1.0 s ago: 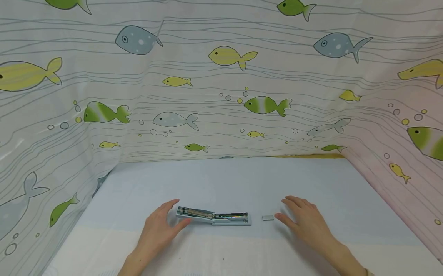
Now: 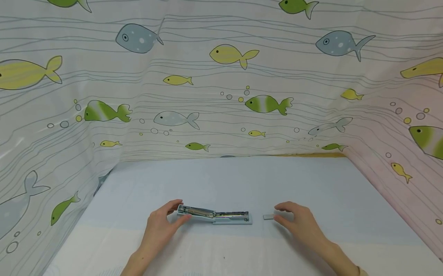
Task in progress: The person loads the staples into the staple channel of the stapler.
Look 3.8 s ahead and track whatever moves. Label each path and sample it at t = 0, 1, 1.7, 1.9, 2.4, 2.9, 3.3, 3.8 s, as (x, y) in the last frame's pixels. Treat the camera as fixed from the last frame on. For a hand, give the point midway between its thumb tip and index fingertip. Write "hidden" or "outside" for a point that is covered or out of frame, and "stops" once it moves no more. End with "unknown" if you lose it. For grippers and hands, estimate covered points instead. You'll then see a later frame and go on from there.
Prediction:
silver strip of staples: (269, 217) (268, 217) (268, 217) (268, 217) (267, 217) (267, 213) (266, 211) (264, 208)

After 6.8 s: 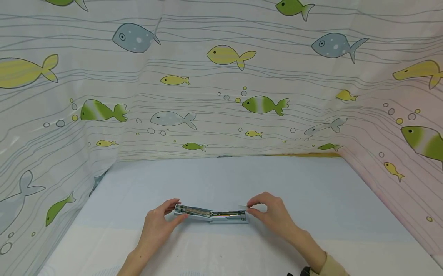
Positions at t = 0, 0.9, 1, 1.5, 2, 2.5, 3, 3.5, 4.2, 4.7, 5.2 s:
silver strip of staples: (244, 209) (238, 209) (237, 209) (235, 210) (232, 210) (230, 211) (228, 212) (226, 213) stops
right hand: (245, 210) (239, 211) (238, 211) (236, 211) (233, 212) (230, 213) (228, 213) (226, 214) (223, 215) stops

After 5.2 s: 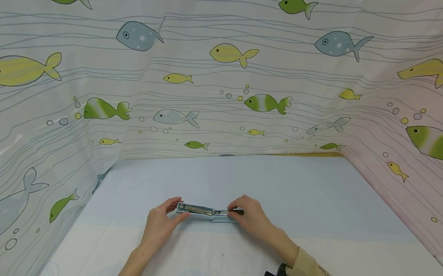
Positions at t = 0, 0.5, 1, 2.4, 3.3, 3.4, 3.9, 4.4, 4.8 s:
left hand: (181, 208) (181, 207) (181, 208) (179, 209) (187, 202) (189, 202) (194, 203) (200, 204) (204, 203)
right hand: (224, 214) (225, 215) (232, 215) (241, 215) stops

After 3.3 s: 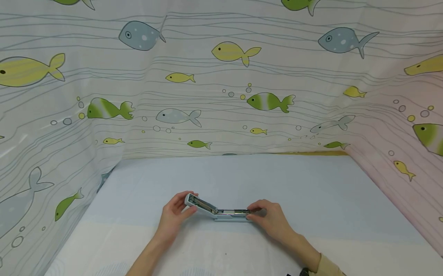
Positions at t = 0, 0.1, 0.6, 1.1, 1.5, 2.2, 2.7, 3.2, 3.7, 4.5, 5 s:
light blue stapler: (218, 212) (218, 212) (219, 212) (221, 212) (224, 211) (226, 211) (228, 210) (231, 210) stops
left hand: (190, 201) (191, 201) (197, 202) (203, 204) (207, 202) (211, 202) (215, 202) (223, 204) (227, 206) (229, 208) (229, 209)

